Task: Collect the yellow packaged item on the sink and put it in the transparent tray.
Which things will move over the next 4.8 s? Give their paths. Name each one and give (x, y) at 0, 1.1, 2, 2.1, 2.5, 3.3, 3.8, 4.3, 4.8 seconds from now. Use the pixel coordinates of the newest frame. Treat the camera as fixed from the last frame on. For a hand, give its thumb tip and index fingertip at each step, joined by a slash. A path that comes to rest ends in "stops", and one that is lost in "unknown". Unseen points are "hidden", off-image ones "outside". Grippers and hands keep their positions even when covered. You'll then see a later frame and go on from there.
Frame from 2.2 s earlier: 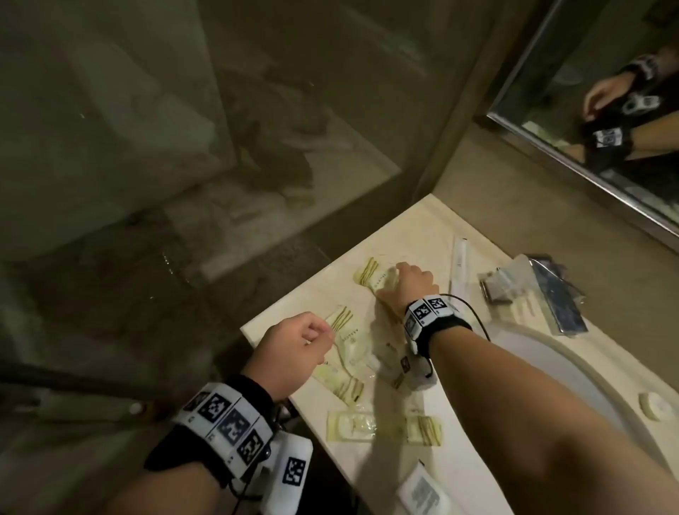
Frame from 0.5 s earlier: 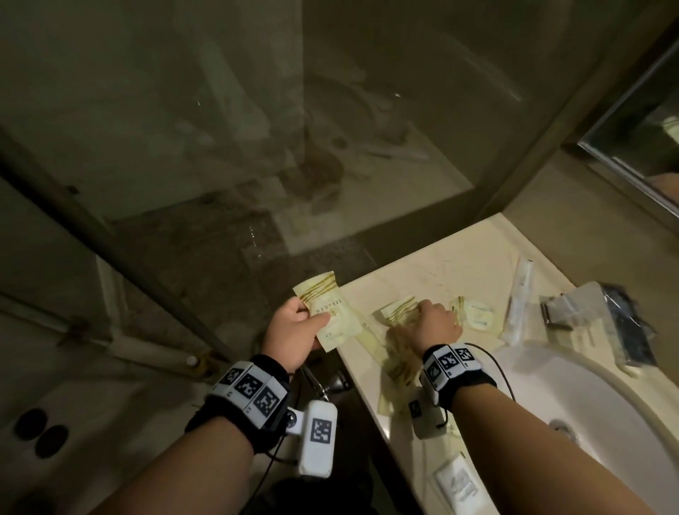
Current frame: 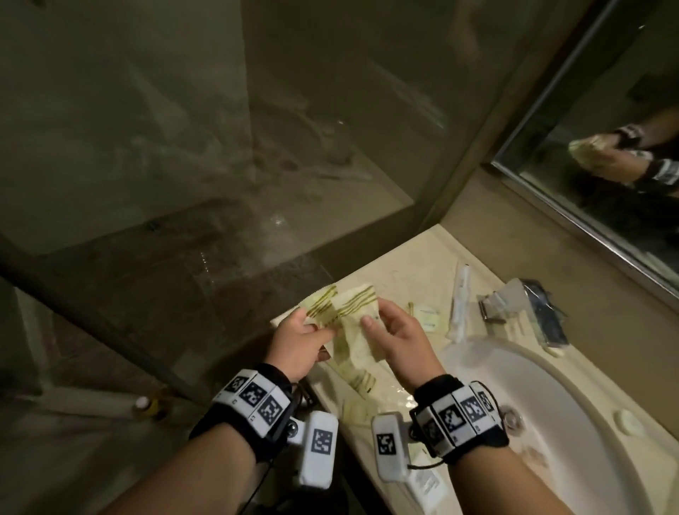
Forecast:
small yellow striped sachet: (319, 307) (329, 313) (355, 319) (364, 318) (384, 318) (352, 304) (332, 295) (326, 295) (337, 293)
small yellow striped sachet: (355, 315) (340, 331) hidden hidden hidden hidden hidden hidden hidden
small yellow striped sachet: hidden (394, 355) (385, 336) (385, 340) (399, 349) (374, 338) (358, 332) (352, 330) (365, 331)
small yellow striped sachet: (425, 316) (425, 316) (425, 316) (425, 316) (425, 316) (425, 316) (427, 317) (416, 316) (416, 300)
left hand: (337, 331)/(334, 314) (342, 322)/(337, 312) (371, 337)/(366, 325) (368, 342)/(376, 326) (385, 332)/(387, 323) (364, 320)/(361, 309) (349, 315)/(346, 303) (341, 315)/(338, 300) (355, 314)/(352, 300)
right hand: (363, 320)/(357, 304) (402, 363)/(416, 348) (405, 357)/(401, 341) (404, 363)/(400, 347) (421, 374)/(413, 352) (454, 360)/(456, 349) (439, 332)/(440, 315) (433, 322)/(422, 304) (419, 302)/(428, 309)

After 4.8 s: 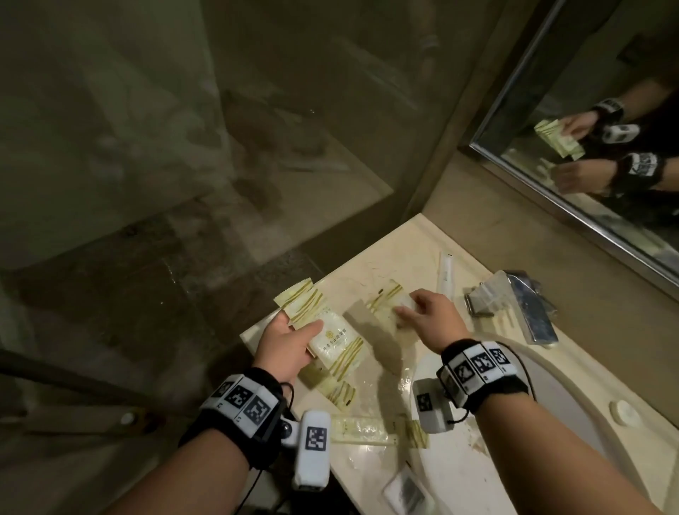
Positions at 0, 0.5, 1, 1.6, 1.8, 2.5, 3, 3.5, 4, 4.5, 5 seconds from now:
small yellow striped sachet: (301, 304) (348, 312) (386, 334) (528, 449) outside outside outside outside outside outside outside
small yellow striped sachet: (390, 304) (382, 361) (413, 404) outside outside outside outside hidden hidden hidden hidden
left hand: (322, 325)/(319, 310) (352, 334)/(354, 317) (406, 367)/(396, 339) (533, 498)/(533, 464) outside outside outside outside outside outside outside/(618, 500)
right hand: (394, 306)/(405, 312) (385, 355)/(394, 344) (416, 389)/(436, 379) outside/(547, 495) outside outside outside outside outside outside outside

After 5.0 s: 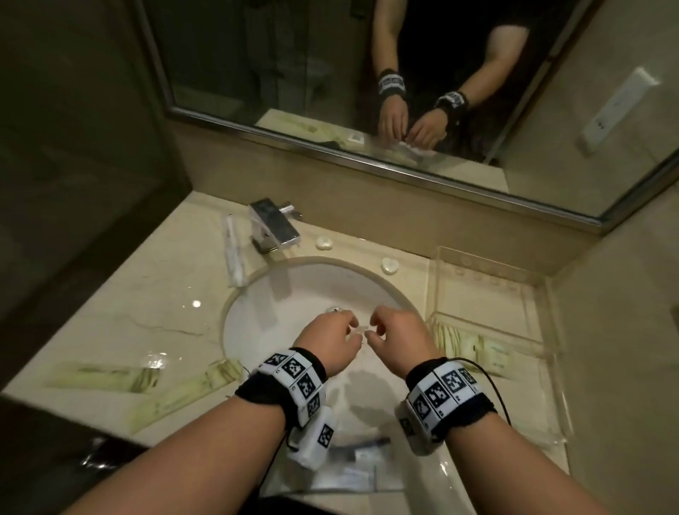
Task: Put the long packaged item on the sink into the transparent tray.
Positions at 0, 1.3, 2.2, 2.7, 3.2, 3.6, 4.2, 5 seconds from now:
long white toothbrush packet: (233, 251) (238, 246) (308, 335) (350, 323) (317, 348) (318, 347) (334, 380) (372, 373)
long white toothbrush packet: hidden hidden (250, 484) (295, 482) (316, 487) (363, 434) (317, 410) (377, 401)
left hand: (360, 330)/(357, 319) (118, 336)/(124, 333) (263, 347)/(273, 323) (318, 352)/(325, 333) (303, 360)/(300, 352) (300, 364)/(302, 351) (312, 389)/(318, 372) (371, 377)/(371, 360)
right hand: (367, 328)/(371, 321) (222, 281)/(234, 276) (308, 331)/(297, 332) (336, 484)/(341, 456) outside/(330, 494) (362, 429)/(375, 423) (314, 381)/(314, 384) (368, 383)/(371, 379)

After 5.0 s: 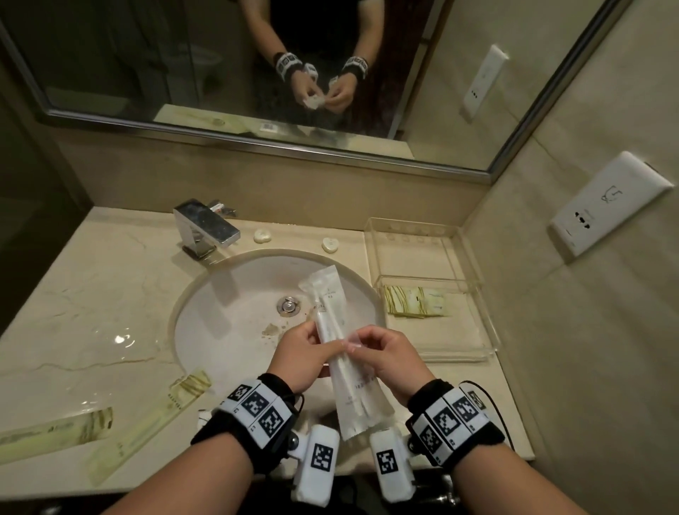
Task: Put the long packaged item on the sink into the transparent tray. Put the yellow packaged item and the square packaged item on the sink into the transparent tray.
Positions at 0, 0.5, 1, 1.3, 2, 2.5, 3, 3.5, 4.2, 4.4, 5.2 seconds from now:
long white toothbrush packet: (339, 345) (400, 315) (418, 325) (423, 325) (424, 328) (431, 331) stops
long white toothbrush packet: (355, 361) (413, 312) (425, 316) (428, 316) (429, 319) (435, 319) stops
long yellow packet: (149, 427) (149, 427) (149, 427) (149, 427) (149, 427) (149, 427) (149, 427) (141, 435) (65, 427) (44, 434) (115, 383)
long yellow packet: (51, 435) (51, 435) (51, 435) (51, 435) (51, 435) (51, 435) (51, 435) (51, 435) (43, 428) (36, 433) (117, 371)
left hand: (346, 342)/(342, 328) (427, 326)/(420, 330) (400, 318)/(397, 315) (416, 322)/(413, 318) (414, 325)/(410, 324) (342, 320)/(340, 318) (206, 383)/(207, 384) (25, 471)/(30, 470) outside outside (62, 380)/(68, 383)
right hand: (345, 347)/(346, 343) (432, 330)/(428, 321) (448, 325)/(440, 324) (442, 334)/(434, 322) (438, 326)/(434, 318) (374, 331)/(372, 322) (255, 381)/(253, 369) (145, 412)/(135, 405) (39, 426)/(39, 415) (39, 447)/(38, 421) (104, 398)/(113, 370)

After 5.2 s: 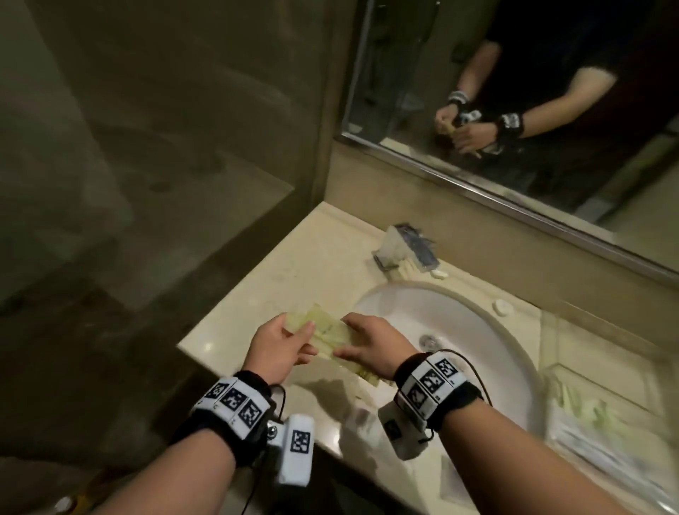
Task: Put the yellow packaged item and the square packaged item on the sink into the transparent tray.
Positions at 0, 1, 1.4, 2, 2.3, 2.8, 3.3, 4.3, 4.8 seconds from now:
long yellow packet: (334, 342) (567, 415) (588, 406) (584, 405) (596, 406) (629, 426) stops
long yellow packet: (329, 332) (586, 415) (598, 405) (590, 403) (599, 404) (626, 422) stops
clear packet with dark razor: (454, 483) (454, 483) (454, 483) (454, 483) (454, 483) (454, 483) (453, 489) (579, 447) (579, 441)
left hand: (312, 322)/(310, 326) (598, 412)/(588, 413) (581, 406)/(568, 398) (575, 406)/(565, 400) (575, 403)/(566, 397) (513, 397)/(507, 392) (480, 399)/(478, 396) (524, 384)/(519, 381) (522, 383)/(516, 379)
right hand: (332, 350)/(337, 332) (625, 451)/(625, 433) (653, 441)/(644, 425) (650, 448)/(634, 431) (643, 430)/(638, 416) (550, 437)/(550, 426) (499, 506)/(499, 482) (622, 461)/(625, 464) (618, 452)/(610, 450)

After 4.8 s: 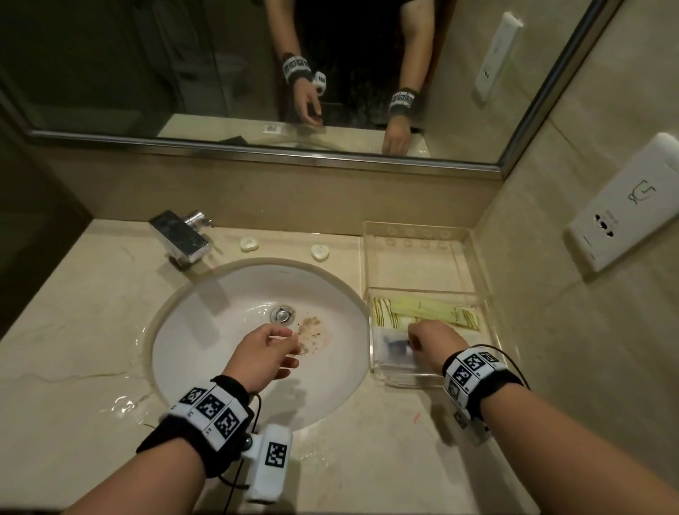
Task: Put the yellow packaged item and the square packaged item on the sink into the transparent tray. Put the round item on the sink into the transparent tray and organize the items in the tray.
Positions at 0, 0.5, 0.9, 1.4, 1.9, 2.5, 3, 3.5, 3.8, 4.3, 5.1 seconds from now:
square white packet: (174, 448) (174, 448) (174, 448) (171, 454) (243, 413) (430, 349) (441, 337) (442, 335) hidden hidden hidden
left hand: (295, 336)/(294, 333) (236, 349)/(234, 348) (162, 376)/(161, 375) (122, 376)/(124, 375) (263, 397)/(261, 392) (411, 335)/(403, 328) (371, 329)/(369, 332) (353, 331)/(354, 335) (324, 320)/(325, 324) (242, 301)/(243, 306) (197, 335)/(200, 338)
right hand: (421, 343)/(416, 345) (321, 372)/(323, 361) (233, 433)/(238, 410) (194, 456)/(201, 424) (267, 402)/(271, 390) (438, 344)/(453, 339) (463, 341)/(487, 320) (438, 343)/(443, 347) (396, 308)/(403, 301) (319, 266)/(328, 254) (314, 255)/(324, 247)

